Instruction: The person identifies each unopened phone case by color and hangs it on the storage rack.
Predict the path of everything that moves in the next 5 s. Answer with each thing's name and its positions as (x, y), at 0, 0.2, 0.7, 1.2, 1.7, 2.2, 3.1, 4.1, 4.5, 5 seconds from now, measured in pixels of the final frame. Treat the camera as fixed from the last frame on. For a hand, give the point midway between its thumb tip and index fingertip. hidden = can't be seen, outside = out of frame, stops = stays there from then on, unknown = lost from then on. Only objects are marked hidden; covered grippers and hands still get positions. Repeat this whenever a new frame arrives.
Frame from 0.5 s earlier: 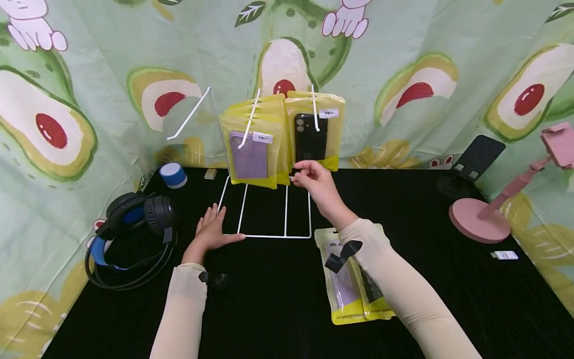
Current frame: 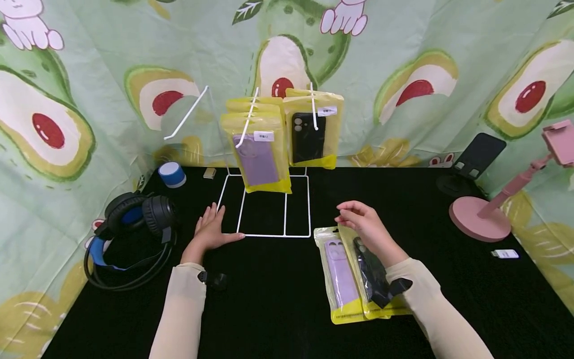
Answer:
black phone case in yellow packet: (371, 273) (371, 273) (371, 273) (371, 268) (370, 270) (361, 238) (330, 184) (315, 155) (309, 146) (312, 138)
right hand: (340, 209) (359, 213) (388, 230) (376, 251) (377, 250) (372, 224) (352, 182) (329, 150) (334, 159) (352, 202)

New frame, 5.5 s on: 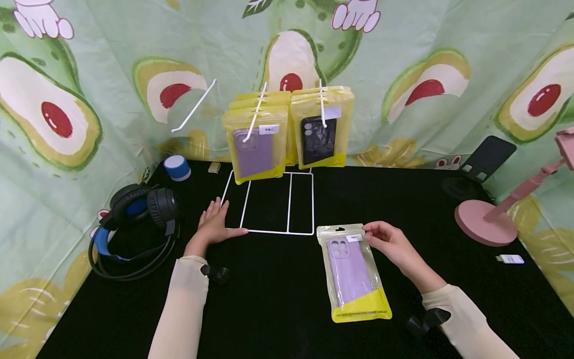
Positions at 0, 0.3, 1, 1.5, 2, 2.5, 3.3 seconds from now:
purple phone case in yellow packet: (352, 272) (352, 272) (349, 274) (350, 269) (336, 250) (300, 217) (262, 182)
right hand: (364, 231) (364, 242) (356, 253) (356, 246) (346, 228) (318, 203) (283, 168)

